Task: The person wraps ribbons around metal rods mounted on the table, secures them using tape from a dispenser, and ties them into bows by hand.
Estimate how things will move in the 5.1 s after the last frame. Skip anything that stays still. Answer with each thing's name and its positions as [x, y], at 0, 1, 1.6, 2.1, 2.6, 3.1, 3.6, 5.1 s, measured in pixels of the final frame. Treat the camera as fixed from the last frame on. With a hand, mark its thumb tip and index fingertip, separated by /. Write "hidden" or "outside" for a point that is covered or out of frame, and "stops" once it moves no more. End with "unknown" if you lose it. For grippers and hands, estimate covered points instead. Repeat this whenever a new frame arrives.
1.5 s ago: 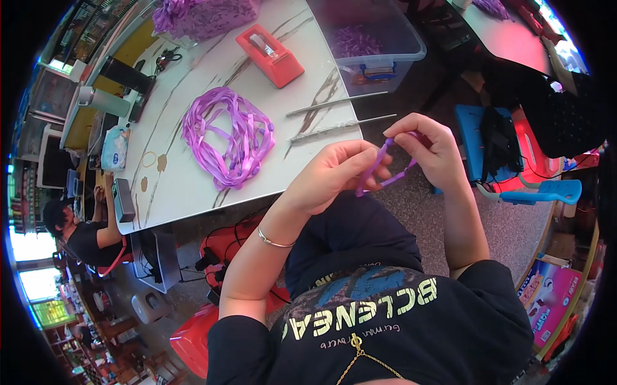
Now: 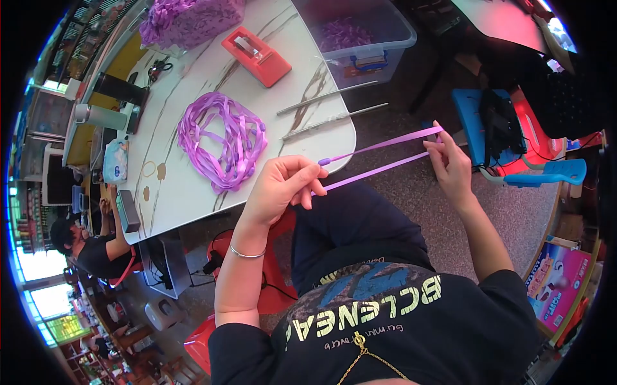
purple ribbon loop: [380, 158] [353, 182] [360, 176] [381, 172] [388, 158] [398, 92] [366, 99] [380, 169]
left hand: [313, 167]/[322, 176] [336, 165]/[342, 177] [348, 161]/[348, 177] [367, 174]/[363, 181] [376, 151]/[380, 147] [351, 73]/[351, 72] [357, 79]/[352, 80] [356, 84]/[351, 85]
right hand: [431, 150]/[436, 126] [362, 176]/[360, 162] [371, 168]/[372, 158] [393, 165]/[383, 175] [404, 151]/[402, 158] [392, 84]/[389, 87] [368, 99]/[365, 103] [399, 254]/[392, 253]

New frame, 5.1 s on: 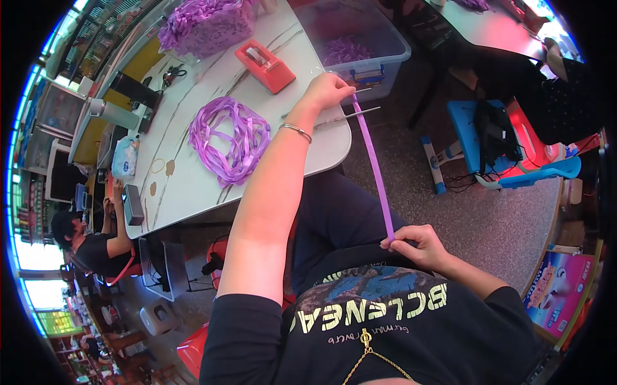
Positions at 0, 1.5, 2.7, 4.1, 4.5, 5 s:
purple ribbon loop: [374, 166] [359, 111] [358, 105] [356, 103] [356, 103] [351, 102]
left hand: [352, 92]/[348, 93] [351, 92]/[348, 93] [352, 93]/[343, 88] [337, 113]/[359, 126] [337, 109]/[368, 114] [331, 108]/[360, 116]
right hand: [393, 246]/[387, 244] [366, 129]/[360, 138] [349, 77]/[347, 89] [364, 118]/[361, 127] [364, 117]/[359, 123] [306, 53]/[302, 58]

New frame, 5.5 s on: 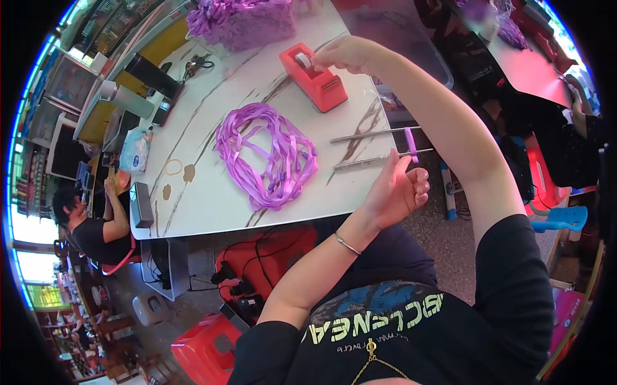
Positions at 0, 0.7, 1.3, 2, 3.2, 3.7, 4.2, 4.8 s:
purple ribbon loop: [411, 144] [413, 159] [412, 146] stops
right hand: [311, 65]/[316, 70] [332, 93]/[341, 97] [388, 128]/[396, 130] [411, 144]/[423, 139] [408, 141]/[403, 146] [424, 129]/[414, 144] [414, 139]/[409, 147] [407, 141]/[401, 151]

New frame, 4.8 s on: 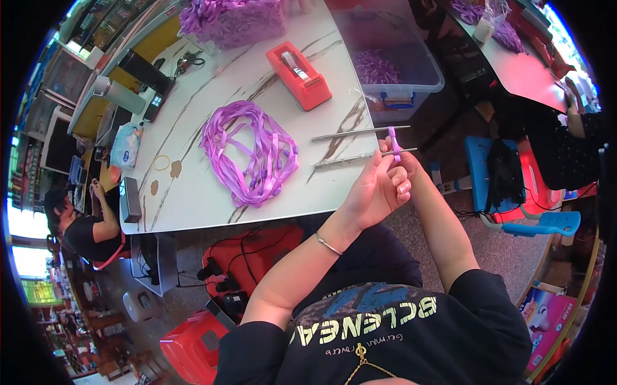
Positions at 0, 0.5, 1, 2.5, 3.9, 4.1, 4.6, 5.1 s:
purple ribbon loop: hidden hidden hidden hidden hidden hidden [207, 144] [254, 209]
left hand: [375, 148]/[406, 158] [372, 147]/[403, 160] [368, 147]/[401, 162] [388, 173]/[411, 160] outside [257, 221]/[250, 220] [196, 126]/[199, 125] [158, 190]/[187, 182]
right hand: [392, 140]/[385, 150] [400, 134]/[409, 141] [400, 138]/[405, 140] [406, 126]/[384, 138] [312, 177]/[302, 172] [315, 199]/[309, 193] [315, 190]/[313, 185] [327, 199]/[329, 164]

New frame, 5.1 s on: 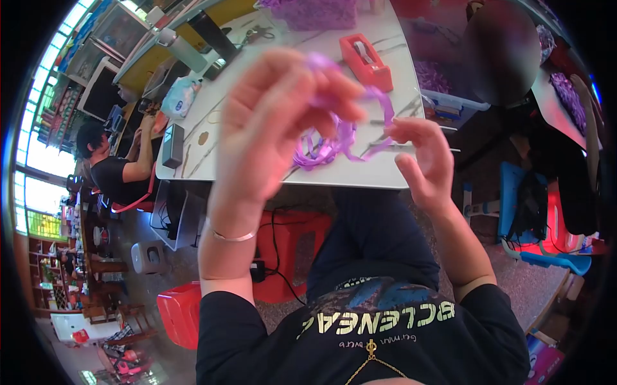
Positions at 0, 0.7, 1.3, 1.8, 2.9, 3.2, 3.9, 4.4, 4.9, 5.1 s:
purple ribbon loop: [366, 104] [424, 198] [449, 190] [448, 191] [442, 163] [436, 191] [446, 191] [435, 189] [438, 204] [431, 198]
left hand: [294, 67]/[315, 73] [414, 167]/[421, 170] [416, 161]/[425, 156] [446, 190]/[450, 171] [422, 128]/[435, 139] [411, 157]/[416, 173] [405, 181]/[403, 186] [403, 177]/[413, 170] [411, 195]/[427, 191] [412, 195]/[426, 191]
right hand: [389, 155]/[396, 125] [428, 198]/[447, 177] [461, 167]/[454, 164] [466, 159]/[461, 153] [434, 222]/[432, 222] [462, 219]/[462, 215] [482, 203]/[492, 185] [447, 233]/[451, 220] [442, 190]/[434, 215] [441, 195]/[437, 211]

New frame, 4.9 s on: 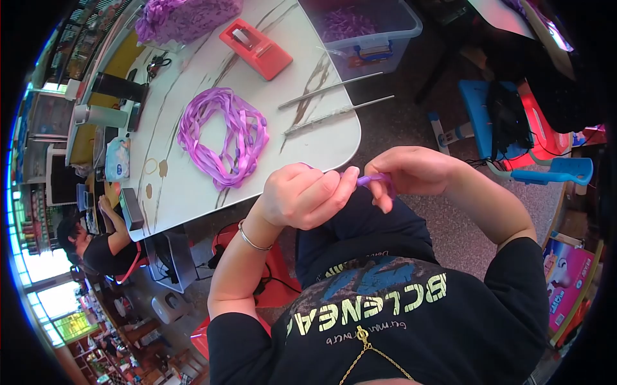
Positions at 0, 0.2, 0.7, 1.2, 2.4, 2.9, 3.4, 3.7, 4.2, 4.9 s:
purple ribbon loop: [374, 181] [363, 177] [389, 151] [393, 73] [381, 145] [392, 165] [400, 168] [373, 35] [365, 87] [373, 102]
left hand: [337, 183]/[352, 174] [339, 182]/[352, 173] [378, 137]/[385, 149] [355, 67]/[354, 66] [362, 78]/[356, 79] [361, 75]/[356, 76] [361, 77]/[355, 76] [360, 77]/[355, 78] [351, 74]/[350, 76] [355, 79]/[355, 79]
right hand: [374, 162]/[375, 195] [375, 169]/[378, 188] [412, 144]/[411, 145] [403, 74]/[395, 79] [408, 204]/[404, 204] [410, 254]/[404, 250] [427, 273]/[417, 254] outside [341, 48]/[338, 58] [405, 142]/[387, 118]

